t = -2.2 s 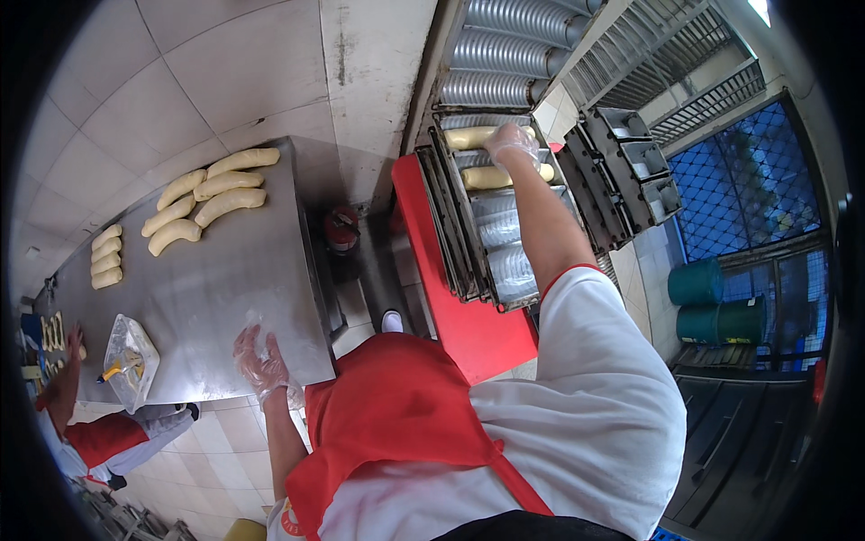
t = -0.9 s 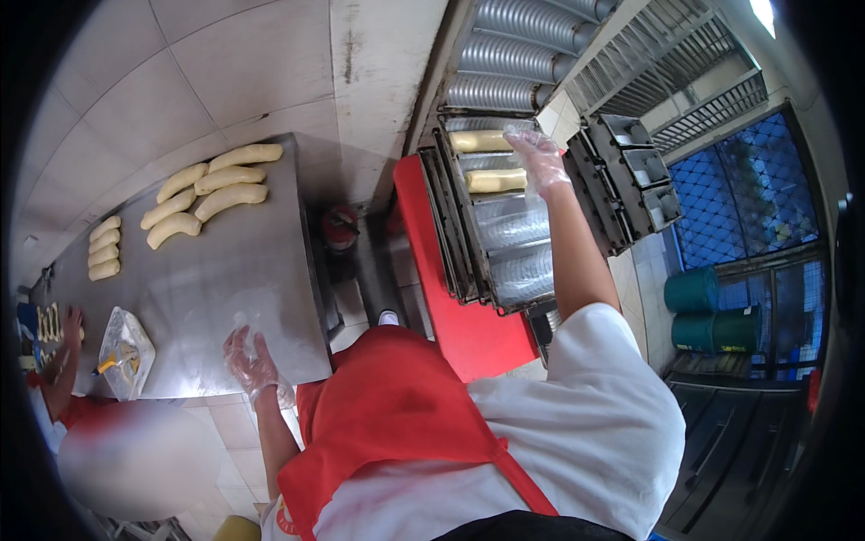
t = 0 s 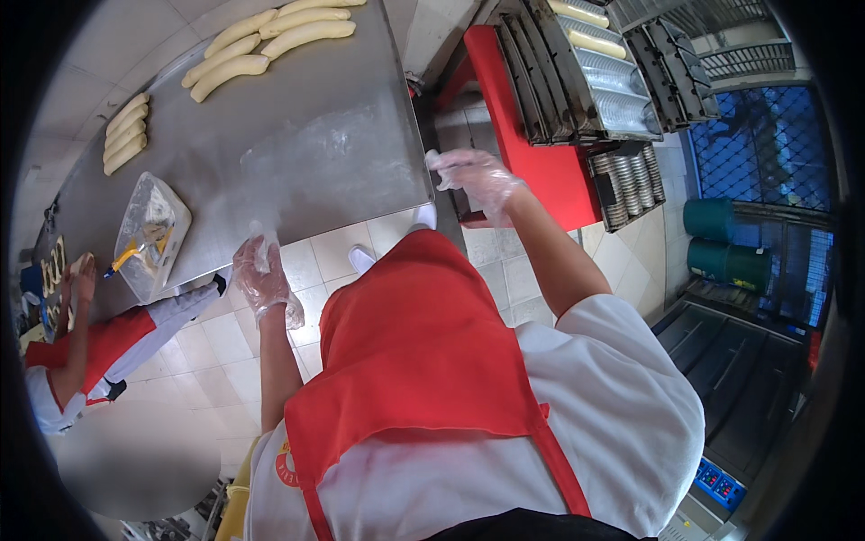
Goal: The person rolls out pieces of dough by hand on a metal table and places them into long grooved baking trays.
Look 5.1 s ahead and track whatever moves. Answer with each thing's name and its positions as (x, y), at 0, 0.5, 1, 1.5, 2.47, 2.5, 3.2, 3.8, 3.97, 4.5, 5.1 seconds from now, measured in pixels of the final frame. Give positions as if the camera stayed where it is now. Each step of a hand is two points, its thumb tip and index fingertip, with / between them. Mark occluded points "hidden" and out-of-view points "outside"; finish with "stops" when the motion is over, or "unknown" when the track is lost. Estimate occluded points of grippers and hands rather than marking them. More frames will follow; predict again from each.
pale dough log: (227, 72) (227, 72) (227, 72) (227, 72) (227, 72) (227, 72) (236, 89) (285, 166) (320, 184) (311, 179) (323, 173)
left hand: (273, 244)/(261, 236) (302, 218)/(290, 205) (316, 201)/(315, 177) (223, 245)/(227, 243) (133, 132)/(168, 98) (145, 120)/(180, 86) (199, 88)/(195, 107) (242, 151)/(243, 154) (306, 208)/(294, 184) (297, 199)/(280, 168) (307, 205)/(292, 163)
right hand: (445, 174)/(439, 170) (498, 154)/(466, 134) (301, 69)/(268, 57) (124, 193)/(123, 158) (162, 188)/(156, 156) (164, 165)/(158, 130) (292, 57)/(282, 56) (316, 149)/(296, 124) (330, 200)/(317, 166) (340, 166)/(338, 147) (338, 178)/(334, 148)

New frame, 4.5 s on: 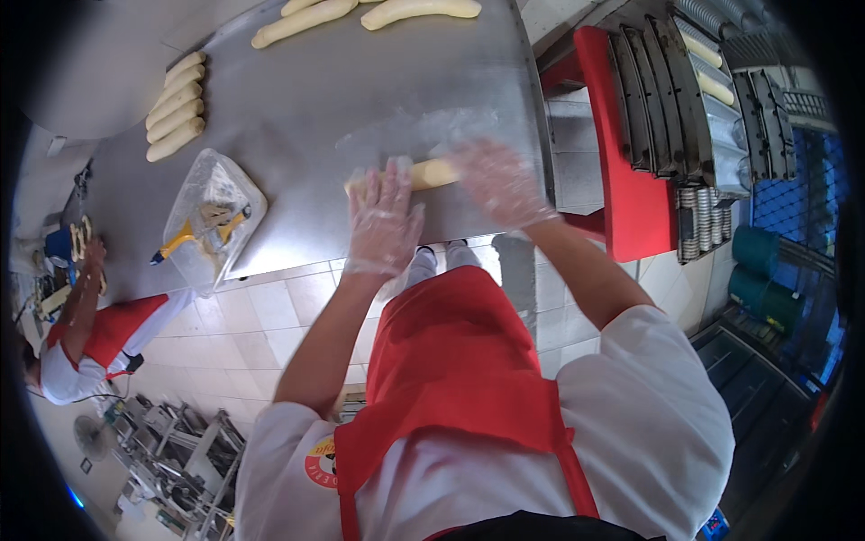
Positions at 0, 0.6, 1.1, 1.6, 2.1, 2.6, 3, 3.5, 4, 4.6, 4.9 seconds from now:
pale dough log: (420, 176) (435, 171) (725, 111) (715, 126) (723, 131) stops
pale dough log: (420, 7) (420, 7) (420, 7) (420, 7) (420, 7) (506, 49) (431, 175) (411, 163) (431, 154) (708, 153) (736, 173)
left hand: (407, 200)/(388, 161) (414, 205)/(402, 156) (711, 122)/(713, 78) (701, 118)/(699, 113) (398, 26)/(363, 41) (499, 27)/(481, 5) (418, 199)/(398, 169) (406, 185)/(386, 146) (377, 189)/(349, 153) (692, 159)/(683, 119) (720, 168)/(719, 150)
right hand: (461, 170)/(458, 146) (456, 183)/(454, 146) (747, 149)/(739, 112) (732, 136)/(728, 121) (733, 202)/(741, 188) (531, 90)/(553, 41) (431, 203)/(422, 164) (455, 152)/(446, 121) (463, 167)/(464, 130) (722, 198)/(715, 150) (735, 179)/(732, 154)

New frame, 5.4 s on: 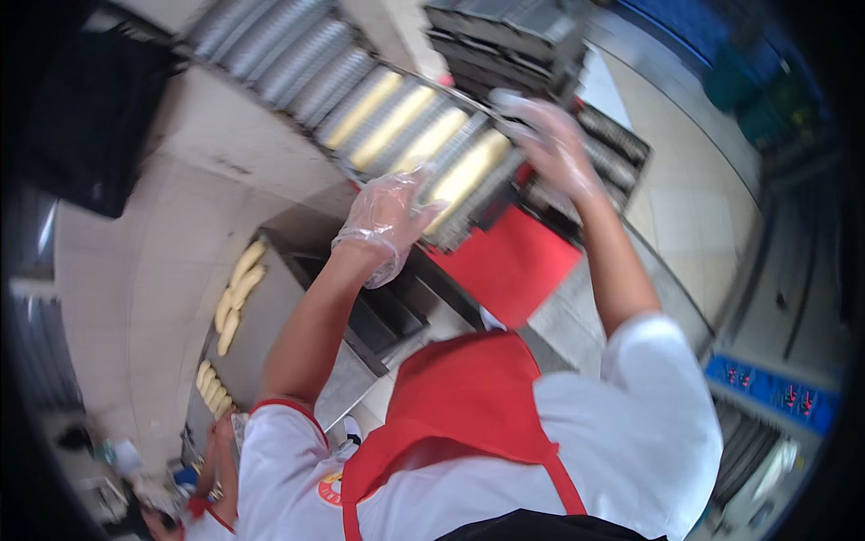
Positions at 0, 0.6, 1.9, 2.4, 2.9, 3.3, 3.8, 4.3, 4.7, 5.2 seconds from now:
grooved metal baking tray with hinged lid: (411, 135) (409, 145) (416, 145) (475, 189) stops
grooved metal baking tray with hinged lid: (599, 160) (599, 160) (599, 160) (599, 160) (589, 174) (612, 216) (624, 191) (384, 105) (391, 120) (401, 111)
left hand: (424, 199)/(414, 180) (224, 1)/outside (457, 141)/(441, 144) (554, 211)/(542, 199) (553, 165)/(523, 168) (580, 222)/(560, 208) (599, 257)/(550, 229) (343, 159)/(334, 180) (354, 159)/(347, 194) (369, 191)/(372, 233)
right hand: (517, 139)/(513, 118) (525, 214)/(509, 205) (468, 180)/(469, 200) (629, 244)/(626, 251) (604, 203)/(607, 221) (644, 245)/(639, 246) (711, 179)/(684, 166) (427, 47)/(437, 63) (470, 125)/(470, 106) (517, 73)/(524, 83)

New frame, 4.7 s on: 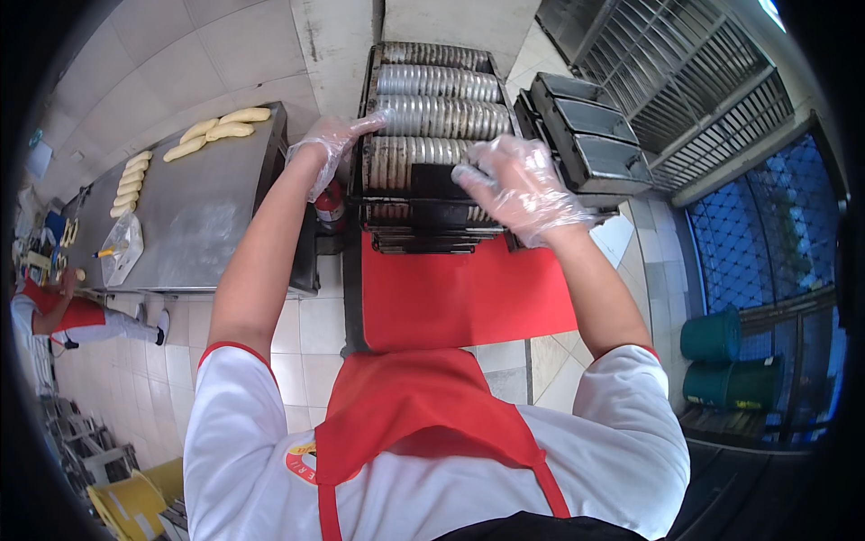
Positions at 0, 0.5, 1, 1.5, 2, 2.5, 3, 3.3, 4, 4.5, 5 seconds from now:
left hand: (385, 120)/(357, 140) (368, 145)/(343, 175) (368, 147)/(341, 185) (318, 38)/(345, 37) outside (426, 148)/(435, 140) (318, 343)/(321, 334) (237, 346)/(233, 339) (86, 271)/(97, 247) (131, 264)/(143, 269) (96, 241)/(111, 226)
right hand: (470, 166)/(486, 159) (543, 171)/(542, 185) (532, 167)/(535, 187) (594, 149)/(571, 141) (408, 228)/(449, 182) (596, 276)/(553, 160) (435, 266)/(381, 171) (213, 220)/(211, 161) (93, 288)/(102, 270) (133, 240)/(131, 237) (99, 243)/(104, 242)

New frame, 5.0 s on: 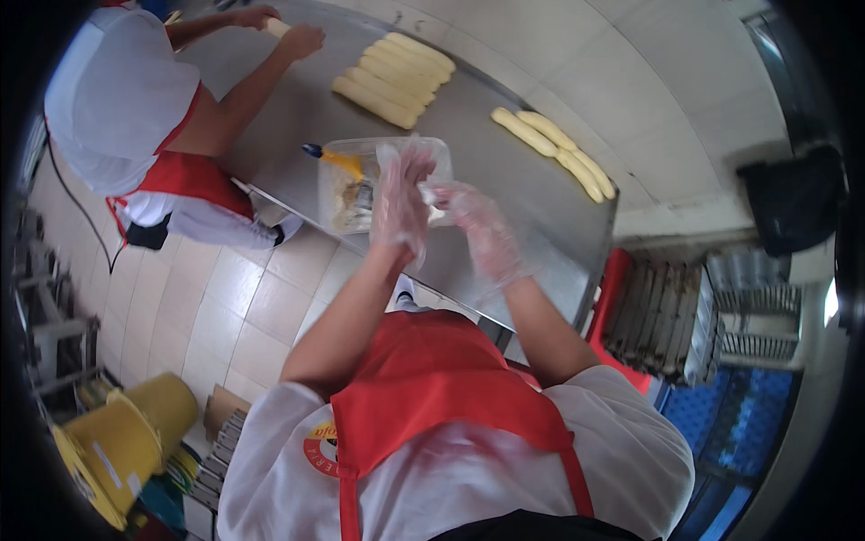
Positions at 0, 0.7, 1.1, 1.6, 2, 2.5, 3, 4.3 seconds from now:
pale dough log: (523, 131) (523, 131) (472, 125) (576, 208) (512, 299) (512, 277) (510, 287) (704, 291)
left hand: (383, 159)/(416, 152) (551, 165)/(559, 156) (462, 102)/(453, 90) (594, 220)/(587, 196) (494, 305)/(502, 282) (486, 284)/(500, 253) (464, 276)/(458, 259) (696, 286)/(696, 273)
right hand: (450, 207)/(437, 197) (569, 197)/(555, 178) (590, 264)/(580, 250) (578, 235)/(602, 214) (519, 313)/(530, 291) (511, 278)/(521, 256) (488, 301)/(502, 268) (703, 301)/(704, 288)

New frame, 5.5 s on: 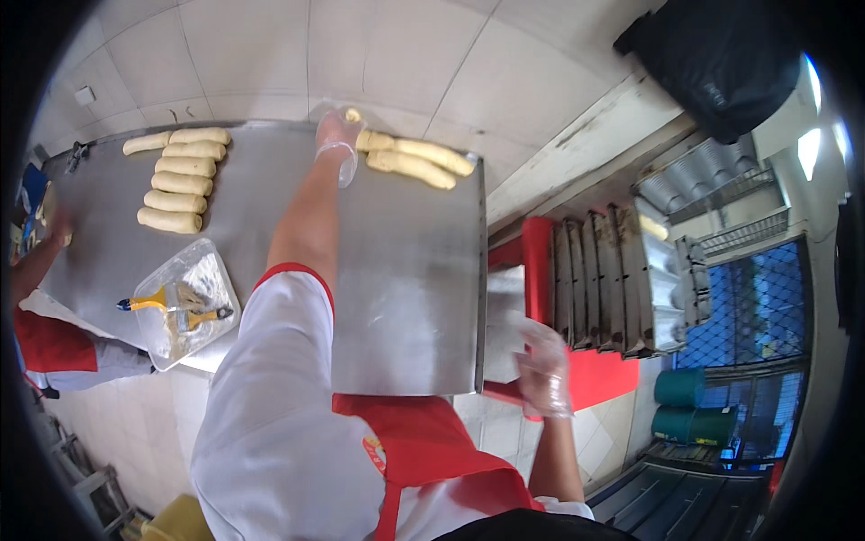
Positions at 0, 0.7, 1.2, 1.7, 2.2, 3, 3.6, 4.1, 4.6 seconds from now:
pale dough log: (365, 137) (313, 288) (329, 338) (342, 343) (345, 344) (339, 323) (353, 351) (635, 342) (688, 260)
left hand: (352, 123)/(335, 119) (335, 215)/(305, 200) (330, 337)/(314, 306) (313, 369)/(301, 334) (331, 361)/(317, 321) (334, 326)/(324, 288) (321, 375)/(301, 335) (540, 319)/(529, 272) (641, 238)/(637, 228)
right hand: (521, 360)/(526, 336) (391, 253)/(421, 195) (345, 338)/(345, 302) (377, 333)/(380, 311) (379, 348)/(375, 312) (340, 310)/(338, 283) (374, 345)/(362, 315) (574, 327)/(545, 291) (662, 255)/(659, 242)

